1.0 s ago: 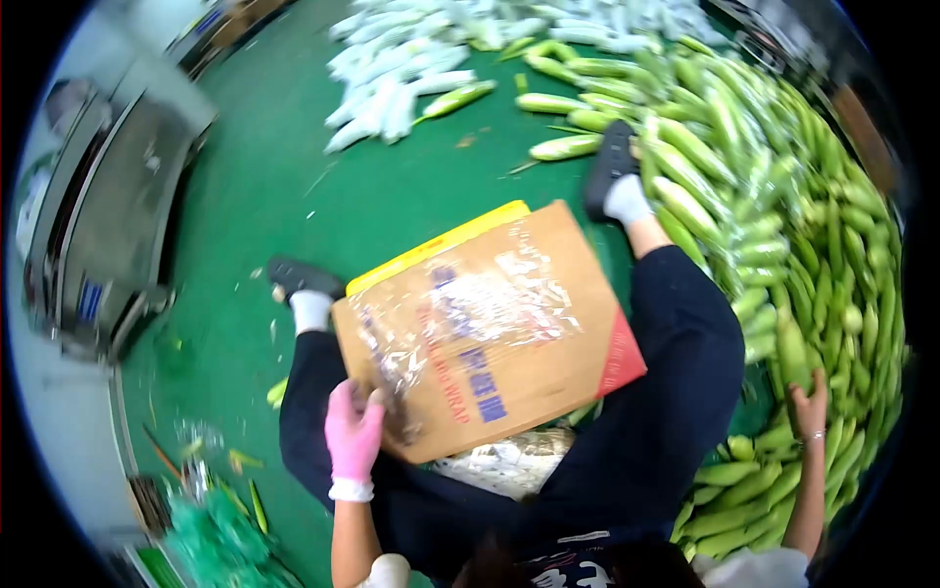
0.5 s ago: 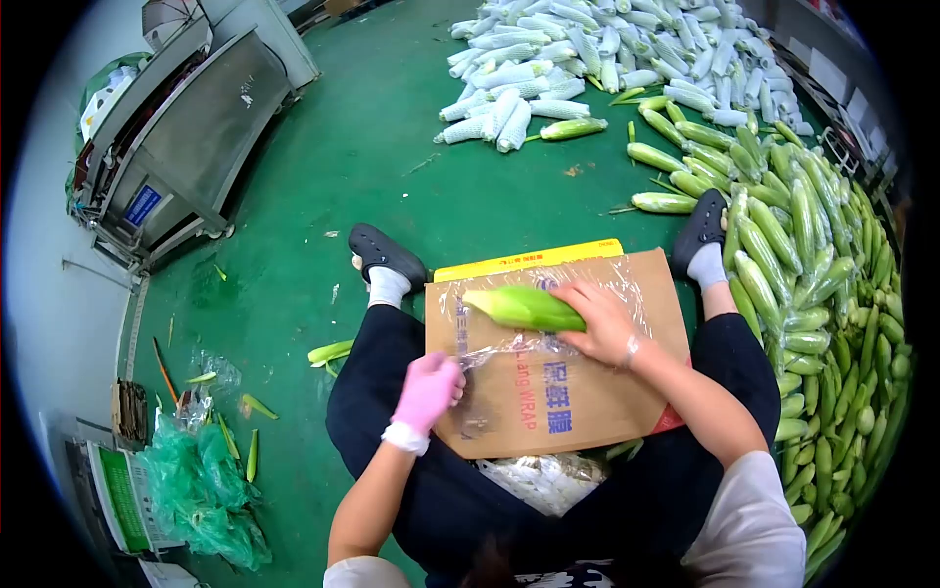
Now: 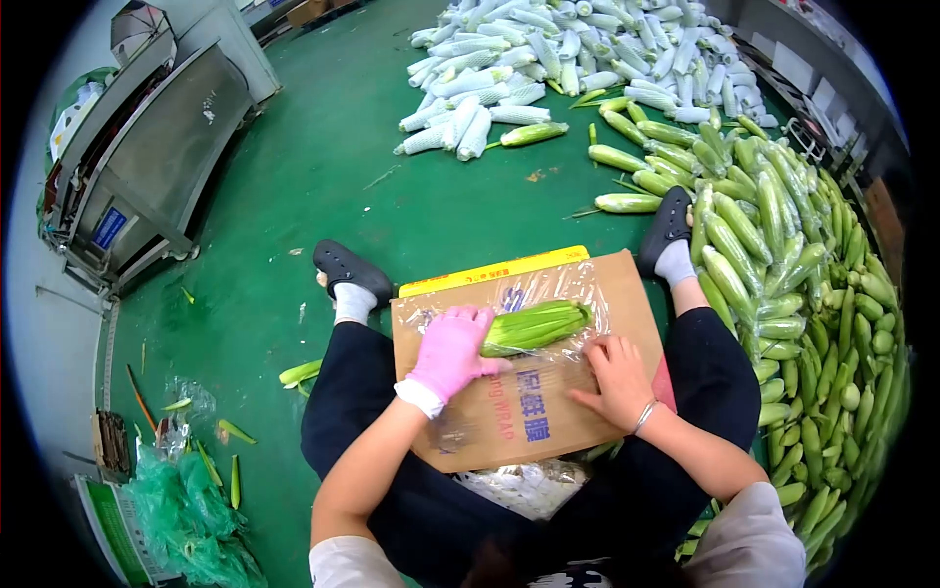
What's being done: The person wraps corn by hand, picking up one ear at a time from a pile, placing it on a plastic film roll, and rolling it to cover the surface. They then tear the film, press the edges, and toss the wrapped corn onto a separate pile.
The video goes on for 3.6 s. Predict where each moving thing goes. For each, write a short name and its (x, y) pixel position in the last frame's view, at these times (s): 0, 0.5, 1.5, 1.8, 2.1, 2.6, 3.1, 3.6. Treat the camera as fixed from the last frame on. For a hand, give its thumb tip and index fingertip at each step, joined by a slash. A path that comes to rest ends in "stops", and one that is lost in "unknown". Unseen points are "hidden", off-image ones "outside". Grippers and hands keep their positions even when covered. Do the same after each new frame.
green ear of corn: (526, 328) (534, 412) (573, 496) (603, 451) (704, 249) hidden hidden hidden
left hand: (506, 359)/(488, 315) (521, 443)/(507, 398) (559, 508)/(553, 512) (575, 378)/(573, 366) (613, 374)/(620, 340) (366, 507)/(366, 503) (376, 521)/(374, 518) (362, 527)/(360, 527)
right hand: (584, 369)/(592, 351) (565, 414)/(566, 375) (590, 407)/(584, 407) (616, 488)/(608, 485) (692, 285)/(692, 289) (677, 289)/(683, 273) (524, 263)/(549, 283) (525, 267)/(545, 283)

